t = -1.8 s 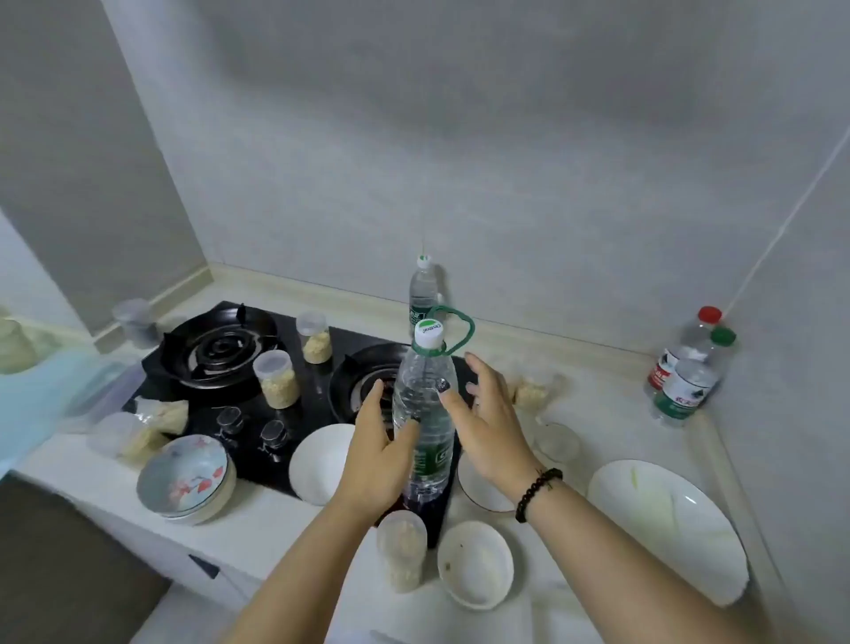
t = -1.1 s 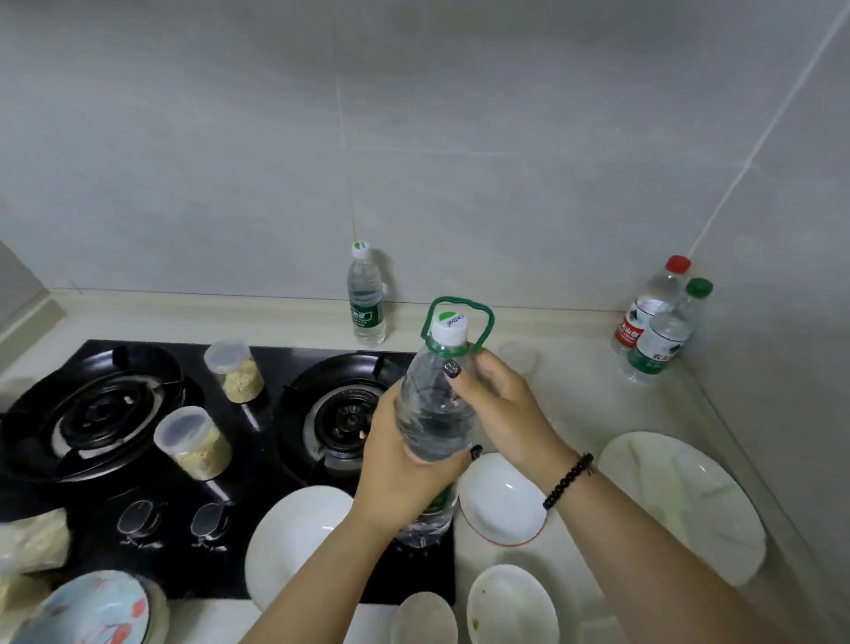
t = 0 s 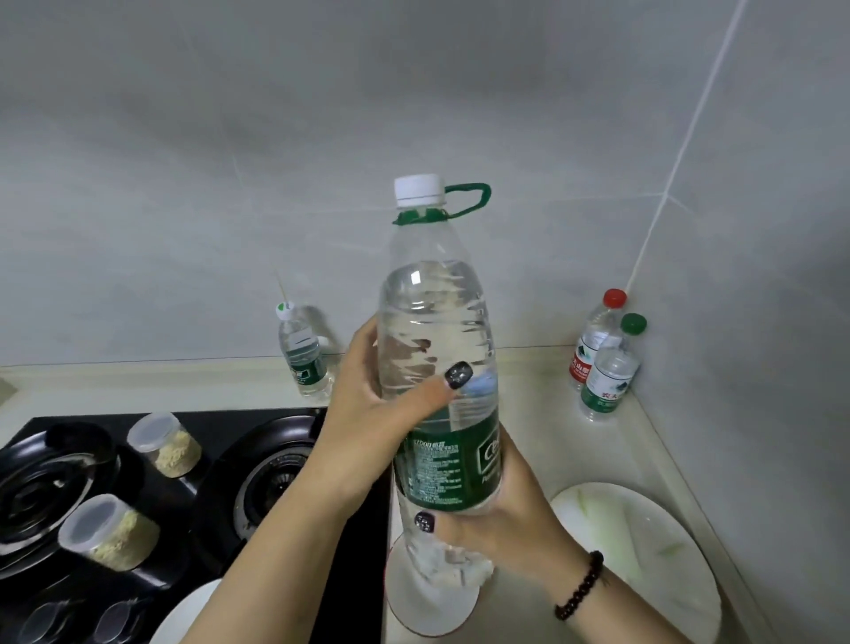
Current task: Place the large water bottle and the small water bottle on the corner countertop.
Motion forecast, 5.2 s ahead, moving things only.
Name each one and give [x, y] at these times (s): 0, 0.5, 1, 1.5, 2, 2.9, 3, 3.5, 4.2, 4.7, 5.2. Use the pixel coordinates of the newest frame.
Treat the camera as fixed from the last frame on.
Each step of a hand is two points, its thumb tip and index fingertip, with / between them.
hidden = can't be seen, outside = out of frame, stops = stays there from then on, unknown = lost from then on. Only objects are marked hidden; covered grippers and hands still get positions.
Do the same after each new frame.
large water bottle with green handle: [440, 385] [505, 427] [532, 424] [507, 440] [419, 511] hidden hidden hidden hidden hidden hidden
small green-capped water bottle: [611, 370] [611, 370] [615, 369] [611, 382] [565, 412] hidden hidden hidden hidden hidden hidden
left hand: [467, 406]/[425, 325] [529, 412]/[514, 392] [565, 410]/[540, 395] [540, 435]/[513, 409] [426, 514]/[424, 463] unknown
right hand: [417, 515]/[441, 418] [536, 485]/[532, 430] [606, 336]/[623, 307] [620, 348]/[627, 345] [557, 351]/[570, 332] unknown

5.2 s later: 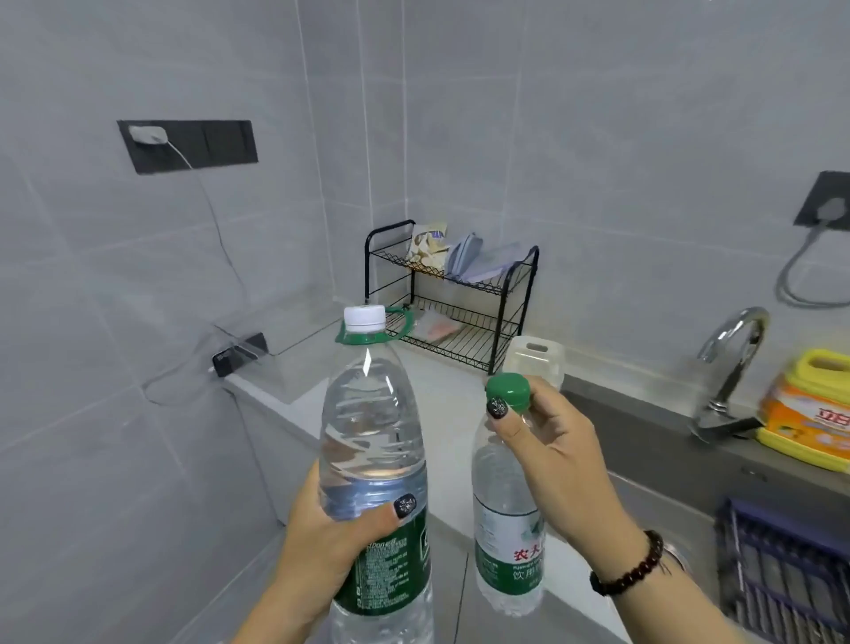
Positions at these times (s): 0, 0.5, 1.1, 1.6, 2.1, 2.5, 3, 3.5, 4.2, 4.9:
large water bottle with green handle: [375, 485] [297, 358] [291, 277] [308, 242] [317, 218] [321, 203] [327, 231] [325, 256] [327, 269] [328, 268]
small green-capped water bottle: [509, 498] [366, 317] [332, 299] [341, 302] [311, 240] stops
left hand: [420, 538]/[383, 456] [311, 354]/[303, 346] [297, 269]/[293, 264] [314, 236]/[310, 233] [321, 214]/[318, 206] [327, 205]/[323, 194] [332, 245]/[327, 228] [328, 266]/[324, 256] [327, 279]/[324, 268] [330, 299]/[333, 289]
right hand: [489, 410]/[481, 385] [380, 297]/[382, 293] [338, 304]/[341, 292] [342, 315]/[346, 306] [324, 188]/[338, 178] [296, 173]/[316, 162] [310, 213]/[323, 200] [311, 242]/[322, 228] [311, 253]/[328, 242] [338, 294]/[342, 286]

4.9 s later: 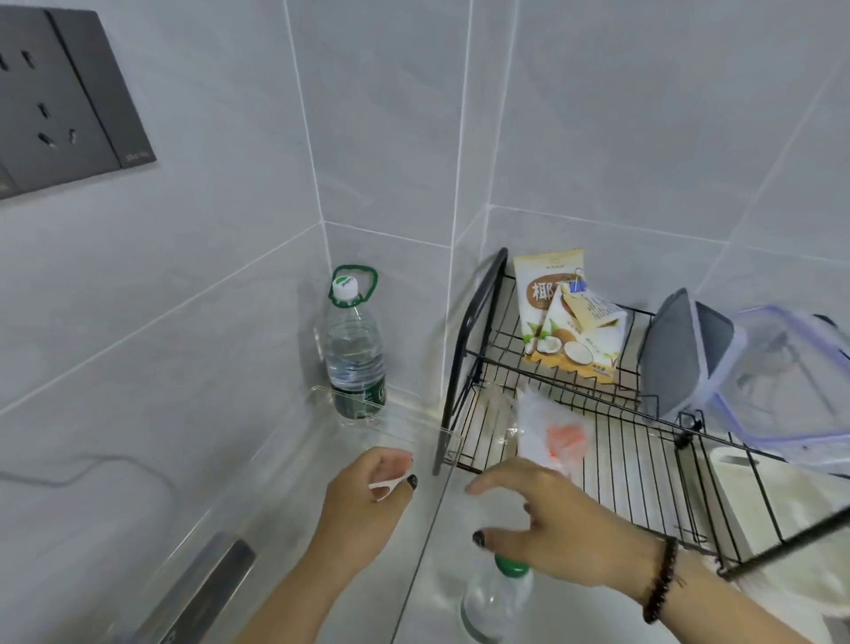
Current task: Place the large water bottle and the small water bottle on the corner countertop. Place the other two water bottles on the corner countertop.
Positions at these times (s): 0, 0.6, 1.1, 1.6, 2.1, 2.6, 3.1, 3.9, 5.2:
small green-capped water bottle: [497, 600] [499, 531] [381, 330] [384, 375] [386, 388] [388, 395] [391, 400] [394, 422] hidden
left hand: [408, 484]/[414, 464] [389, 498]/[394, 477] [367, 474]/[360, 444] [344, 482]/[339, 454] [325, 491]/[323, 464] [356, 460]/[351, 437] [365, 464]/[361, 439] [410, 520]/[408, 488] unknown
right hand: [470, 531]/[457, 481] [483, 469]/[482, 427] [391, 278]/[402, 256] [397, 344]/[397, 330] [399, 356]/[396, 342] [392, 365]/[391, 361] [396, 368]/[393, 363] [437, 452]/[435, 413] unknown

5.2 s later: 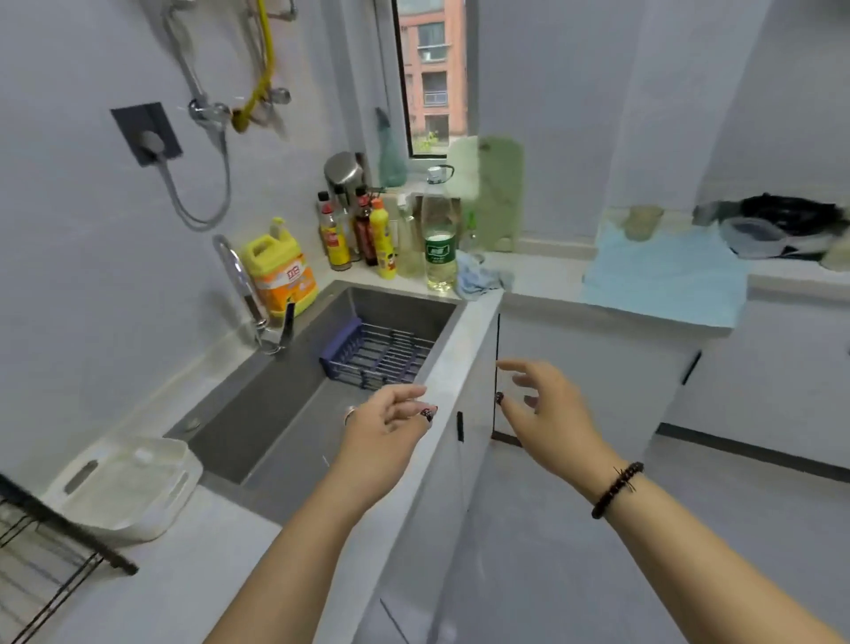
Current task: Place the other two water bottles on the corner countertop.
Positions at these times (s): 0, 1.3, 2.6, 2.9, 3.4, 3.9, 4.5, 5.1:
left hand: [428, 417]/[428, 392] outside outside outside outside outside outside outside
right hand: [500, 393]/[494, 360] outside outside outside outside outside outside outside

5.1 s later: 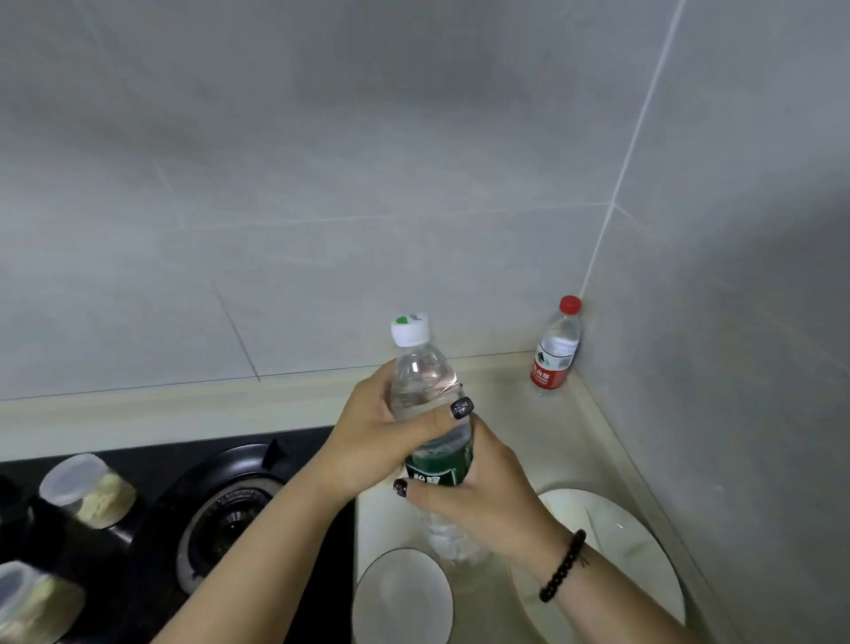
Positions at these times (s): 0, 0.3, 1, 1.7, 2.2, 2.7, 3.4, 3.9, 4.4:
small white-capped water bottle: [434, 438] [446, 400] [422, 364] [420, 383] [371, 413] [138, 626] hidden hidden hidden
small red-capped water bottle: [556, 345] [556, 345] [555, 350] [549, 384] [476, 399] [321, 526] hidden hidden hidden
left hand: [462, 415]/[452, 383] [479, 354]/[458, 335] [445, 316]/[426, 309] [446, 332]/[424, 329] [416, 363]/[386, 353] [77, 617]/[64, 560] unknown
right hand: [399, 487]/[420, 426] [448, 448]/[458, 389] [552, 303]/[573, 283] [567, 334]/[566, 348] [471, 319]/[472, 329] [231, 435]/[228, 434] unknown

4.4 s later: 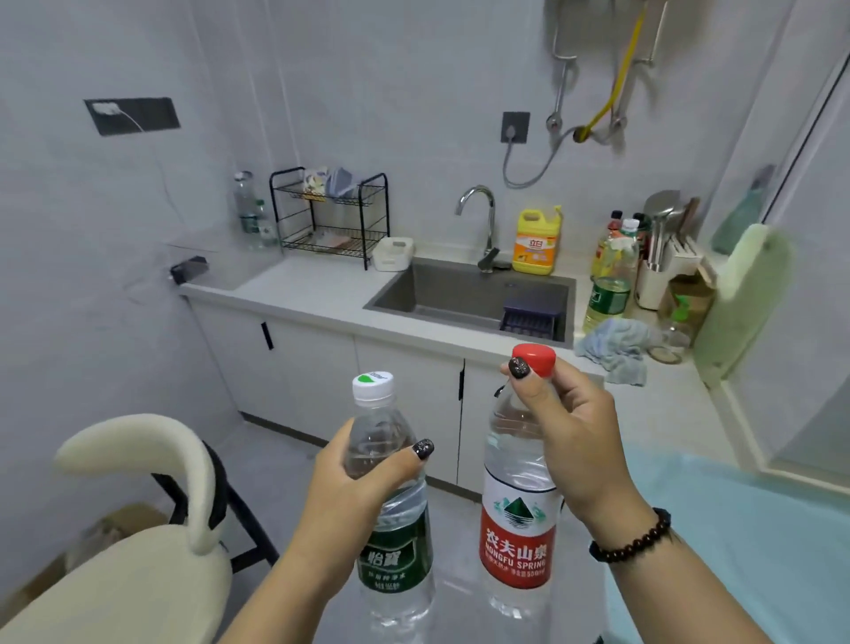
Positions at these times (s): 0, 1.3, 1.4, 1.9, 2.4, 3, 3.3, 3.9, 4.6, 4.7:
small white-capped water bottle: [388, 505] [257, 222] [254, 220] [237, 190] [231, 197] [262, 205] [272, 208] [273, 212] [264, 204] [264, 204]
small red-capped water bottle: [521, 485] [311, 242] [302, 236] [279, 206] [261, 206] [281, 210] [290, 211] [291, 212] [272, 216] [270, 217]
left hand: [426, 462]/[415, 442] [277, 230]/[275, 234] [273, 227]/[268, 230] [248, 197]/[244, 202] [250, 207]/[245, 204] [280, 217]/[276, 212] [287, 221]/[284, 217] [289, 224]/[282, 216] [269, 218]/[269, 207] [260, 220]/[261, 209]
right hand: [516, 370]/[497, 377] [304, 206]/[304, 213] [295, 203]/[293, 210] [270, 178]/[271, 188] [260, 189]/[261, 192] [282, 194]/[287, 202] [289, 196]/[294, 200] [289, 203]/[291, 205] [270, 211]/[271, 206] [268, 213]/[268, 206]

